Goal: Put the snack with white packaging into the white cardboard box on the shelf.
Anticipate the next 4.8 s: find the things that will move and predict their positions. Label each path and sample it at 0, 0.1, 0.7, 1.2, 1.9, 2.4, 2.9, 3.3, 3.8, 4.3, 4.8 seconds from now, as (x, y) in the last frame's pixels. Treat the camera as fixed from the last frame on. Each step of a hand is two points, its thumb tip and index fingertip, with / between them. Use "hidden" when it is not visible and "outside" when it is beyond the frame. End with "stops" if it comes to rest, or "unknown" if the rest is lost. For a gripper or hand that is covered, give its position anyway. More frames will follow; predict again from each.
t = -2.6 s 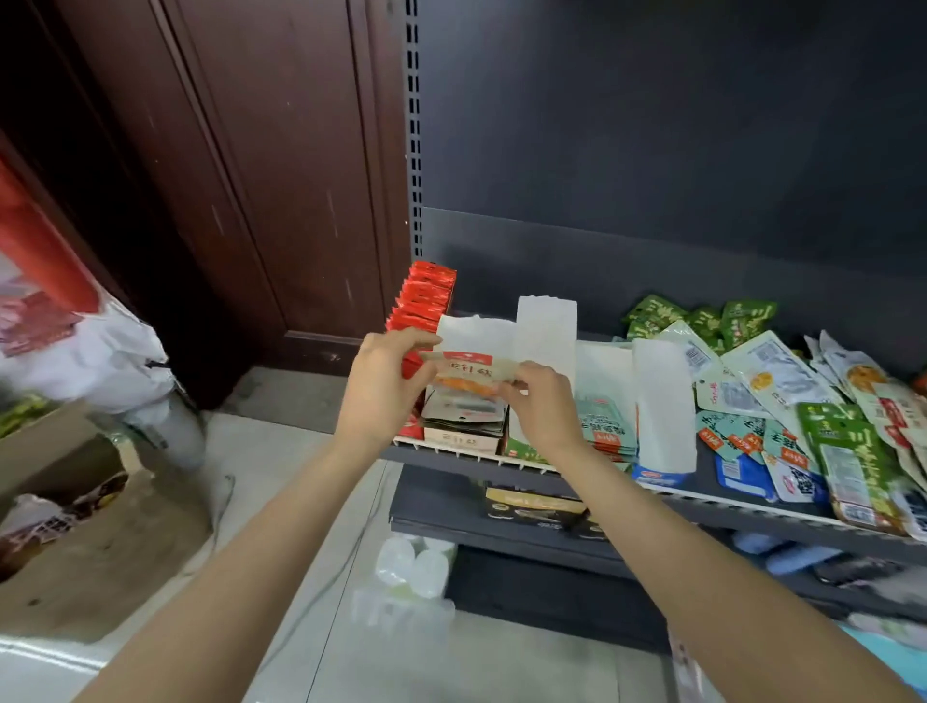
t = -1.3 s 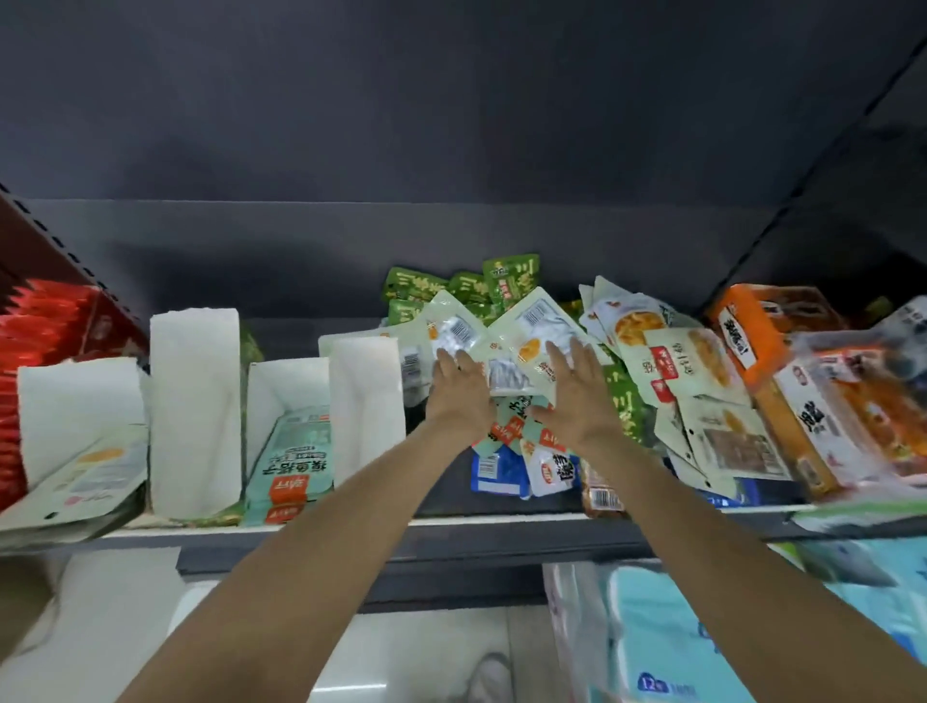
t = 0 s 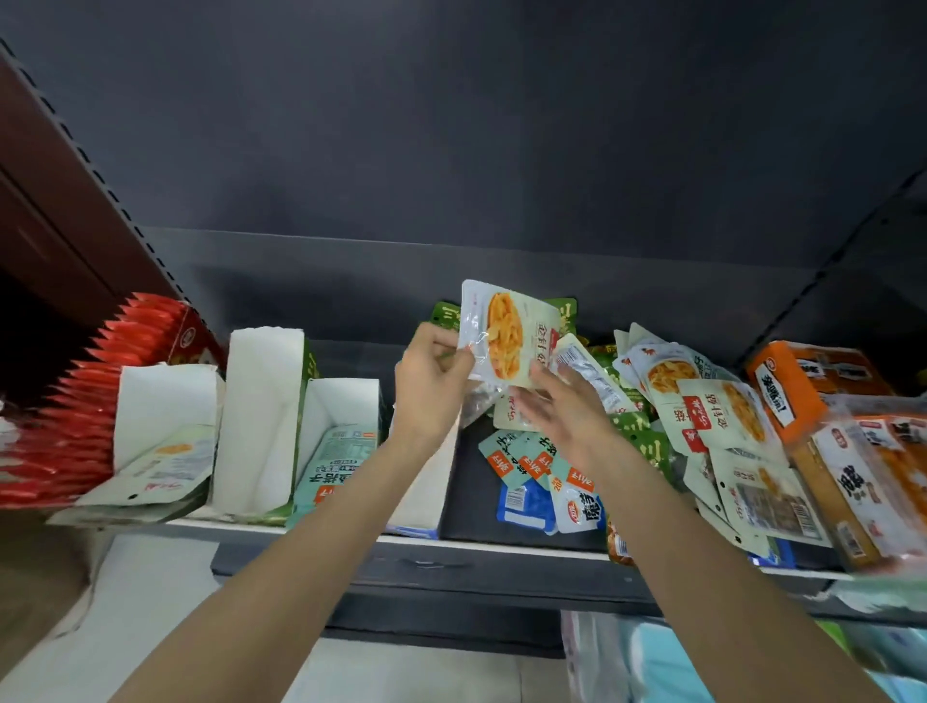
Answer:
white snack packet: (510, 336) (472, 329) (166, 387) (155, 456) (159, 461) (159, 461) (159, 461) (159, 461) (159, 461) (159, 461) hidden
white snack packet: (488, 358) (488, 358) (488, 358) (488, 358) (488, 358) (474, 363) (488, 369) (492, 358) (201, 427) (116, 405) (176, 457)
left hand: (467, 348)/(463, 349) (424, 346)/(409, 342) (122, 405)/(115, 368) (87, 471)/(112, 449) (423, 424)/(439, 361) (498, 393)/(508, 365) (480, 397)/(482, 376) (451, 350)/(466, 333) (122, 402)/(154, 375) outside (144, 491)/(158, 489)
right hand: (528, 368)/(537, 365) (503, 360)/(521, 349) (164, 401)/(159, 377) (154, 467)/(150, 455) (433, 435)/(456, 382) (541, 416)/(549, 363) (539, 425)/(554, 364) (504, 363)/(531, 315) (182, 447)/(229, 333) (120, 432)/(174, 372) (208, 498)/(221, 442)

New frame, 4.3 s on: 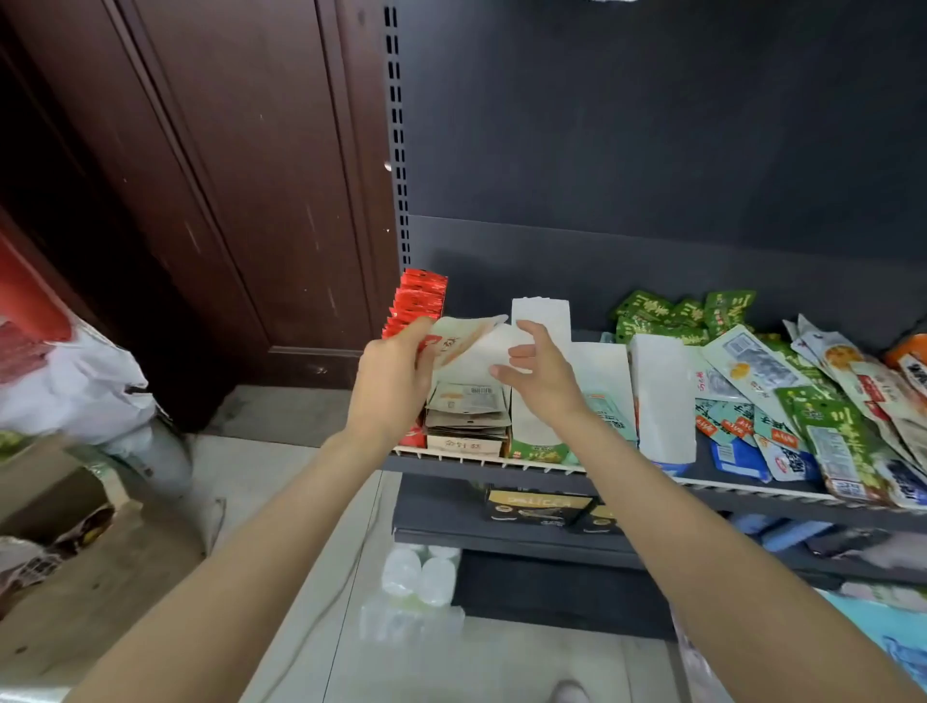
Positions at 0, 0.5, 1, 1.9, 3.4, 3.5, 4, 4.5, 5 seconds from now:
white snack packet: (471, 345) (476, 398) (468, 402) (468, 402) hidden hidden hidden hidden hidden
white snack packet: (713, 380) (713, 380) (717, 376) (725, 368) (472, 386) (470, 388) (466, 399) stops
white snack packet: (755, 367) (755, 367) (755, 367) (755, 367) (755, 367) (755, 367) (755, 367) (748, 366) (743, 346)
left hand: (428, 337)/(436, 325) (491, 415)/(481, 419) (684, 378)/(688, 358) (727, 359)/(724, 375) (441, 382)/(451, 373) (452, 389)/(458, 363) (590, 372)/(583, 363) (750, 385)/(740, 390) (747, 346)/(745, 353)
right hand: (490, 364)/(515, 322) (517, 428)/(508, 388) (714, 377)/(699, 359) (773, 420)/(771, 371) (495, 385)/(482, 376) (497, 393)/(483, 385) (656, 369)/(634, 349) (784, 415)/(800, 366) (785, 404)/(804, 350)

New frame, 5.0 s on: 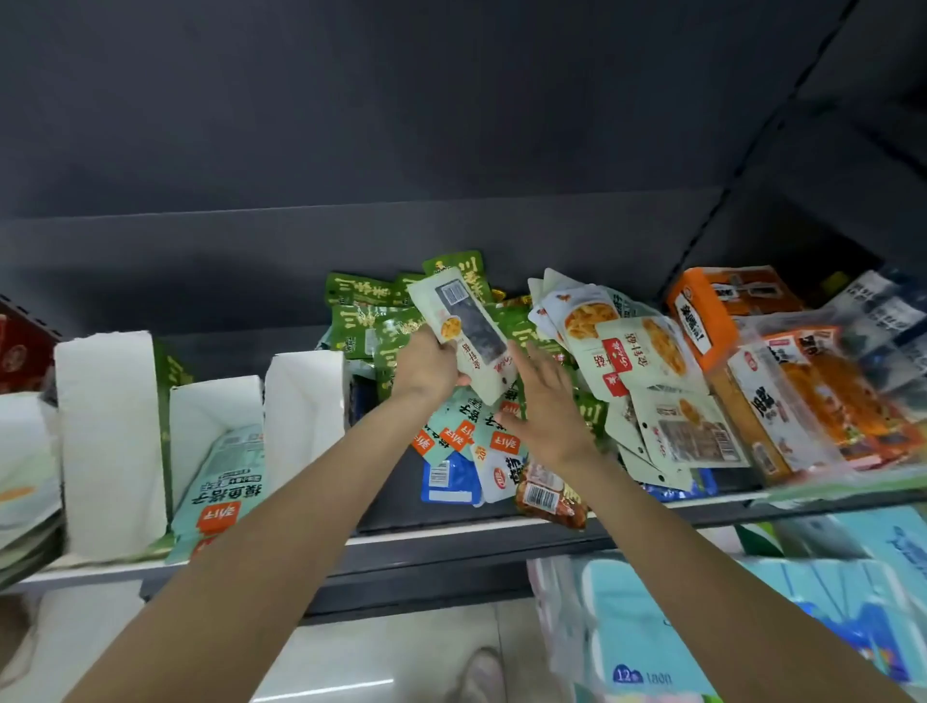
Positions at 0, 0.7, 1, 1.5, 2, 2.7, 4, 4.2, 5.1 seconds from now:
white snack packet: (463, 330) (26, 411) outside outside outside stops
white snack packet: (647, 352) (647, 352) (647, 352) (647, 352) (647, 352) (647, 352) (481, 330) (373, 346) outside
left hand: (445, 339)/(452, 346) outside outside outside outside (372, 435)/(387, 404) (470, 342)/(475, 332) (345, 359)/(348, 345) outside
right hand: (495, 407)/(515, 332) outside outside outside outside (454, 431)/(440, 403) (506, 318)/(503, 301) (396, 343)/(396, 315) outside

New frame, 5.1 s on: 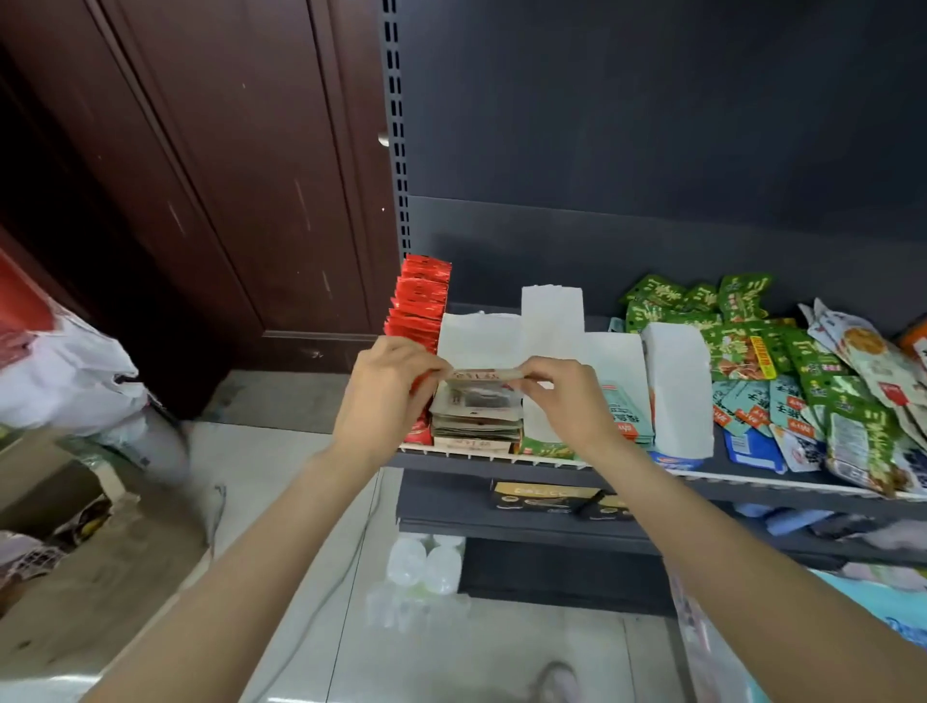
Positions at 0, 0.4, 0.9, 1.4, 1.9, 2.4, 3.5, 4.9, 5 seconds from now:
white snack packet: (479, 377) (475, 388) (500, 386) (526, 384) hidden hidden hidden hidden hidden
white snack packet: (869, 358) (869, 358) (869, 358) (869, 358) (867, 351) (823, 326) (481, 384) (475, 394) (475, 394)
left hand: (435, 375)/(444, 372) (426, 417)/(440, 410) (520, 381)/(516, 369) (826, 374)/(807, 347) (821, 394)/(787, 341) (813, 321)/(821, 319) (469, 390)/(472, 364) (841, 375)/(808, 341) (834, 379)/(802, 335)
right hand: (517, 381)/(507, 381) (519, 400)/(502, 390) (569, 363)/(554, 357) (851, 373)/(842, 357) (866, 372)/(867, 363) (897, 336)/(873, 320) (507, 389)/(495, 370) (895, 378)/(880, 362) (893, 378)/(896, 356)

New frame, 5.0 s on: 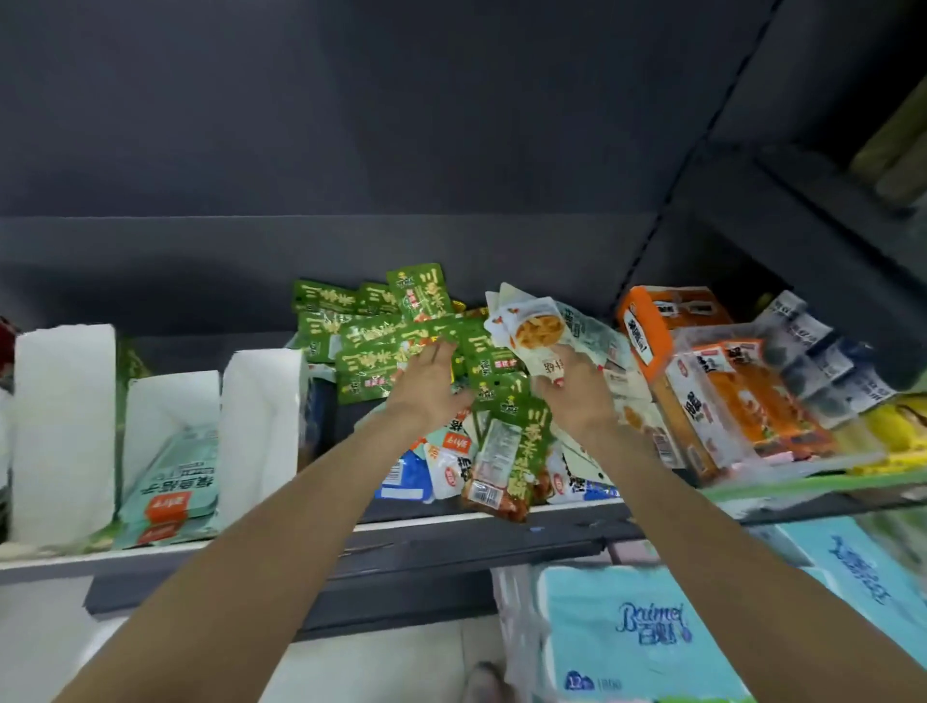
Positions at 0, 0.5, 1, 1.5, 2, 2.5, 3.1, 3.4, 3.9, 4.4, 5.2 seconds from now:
white snack packet: (542, 342) (539, 341) (437, 340) (108, 370) outside outside outside stops
white snack packet: hidden hidden (547, 346) (547, 346) (547, 346) (547, 346) (547, 346) (547, 346) (533, 336) (451, 335) outside
left hand: (473, 386)/(451, 337) (489, 373)/(467, 349) (416, 330)/(402, 323) (28, 376)/outside outside outside (130, 423)/(162, 419) (426, 376)/(414, 365) (478, 377)/(443, 346) (422, 324)/(425, 313) outside
right hand: (538, 375)/(553, 346) (553, 363)/(539, 334) (469, 357)/(494, 326) (96, 373)/(87, 371) outside outside (243, 406)/(218, 375) (479, 372)/(480, 352) (510, 355)/(526, 359) (454, 342)/(467, 307) outside

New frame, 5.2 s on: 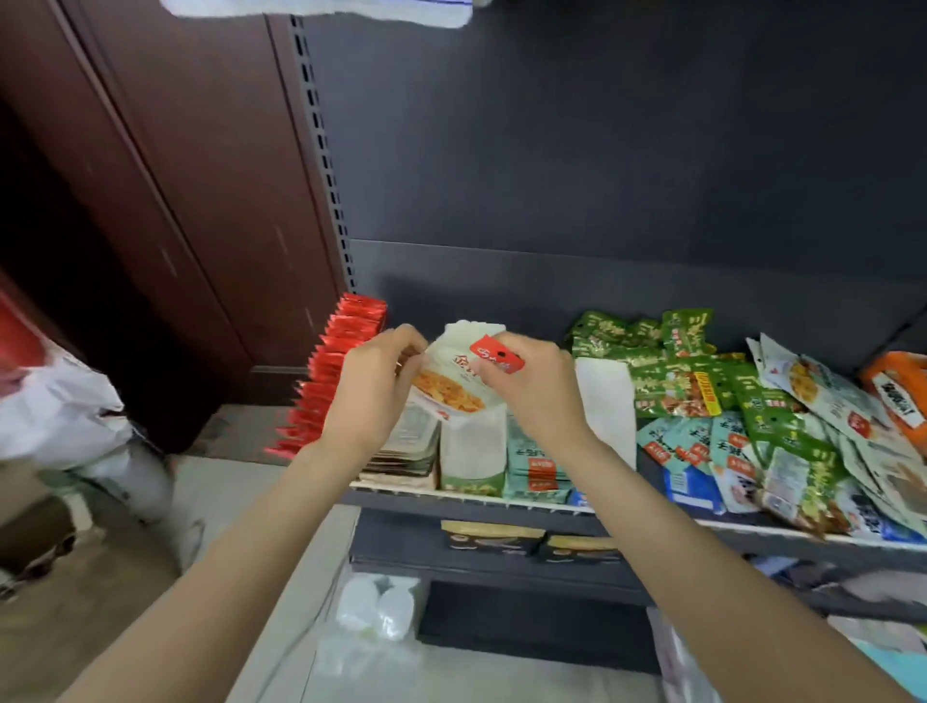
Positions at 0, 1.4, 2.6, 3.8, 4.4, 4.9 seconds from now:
white snack packet: (462, 374) (401, 419) (401, 419) (401, 419) hidden hidden
white snack packet: (823, 396) (823, 396) (867, 396) (403, 375) (394, 416) (406, 420)
left hand: (421, 356)/(425, 357) (557, 387)/(569, 368) (771, 344)/(766, 372) (389, 372)/(389, 337) (395, 433)/(392, 432) (583, 367)/(588, 364)
right hand: (473, 357)/(474, 353) (612, 386)/(596, 375) (818, 390)/(810, 381) (422, 371)/(408, 354) (405, 435)/(406, 427) (625, 358)/(607, 347)

